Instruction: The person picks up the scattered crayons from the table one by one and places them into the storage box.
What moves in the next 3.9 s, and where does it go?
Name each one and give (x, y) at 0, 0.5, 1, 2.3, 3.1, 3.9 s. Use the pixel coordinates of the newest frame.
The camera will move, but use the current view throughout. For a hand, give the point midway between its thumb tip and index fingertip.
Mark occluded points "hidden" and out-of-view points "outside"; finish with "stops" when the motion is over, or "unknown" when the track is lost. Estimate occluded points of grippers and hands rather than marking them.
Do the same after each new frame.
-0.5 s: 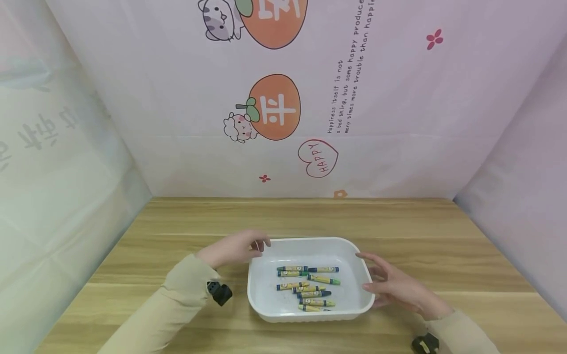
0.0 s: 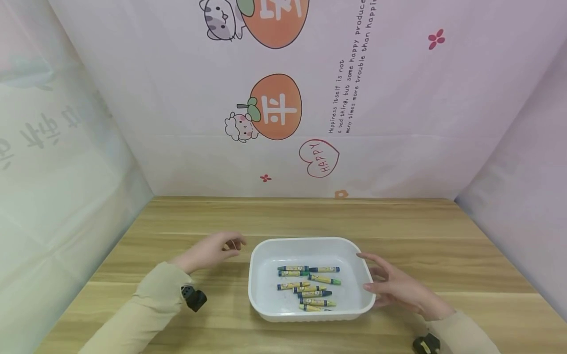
dark green crayon with yellow wrapper: (213, 253) (213, 253) (214, 253) (239, 240) (290, 250) (287, 280)
left hand: (248, 249) (227, 251) (225, 255) (247, 244) (298, 253) (299, 275)

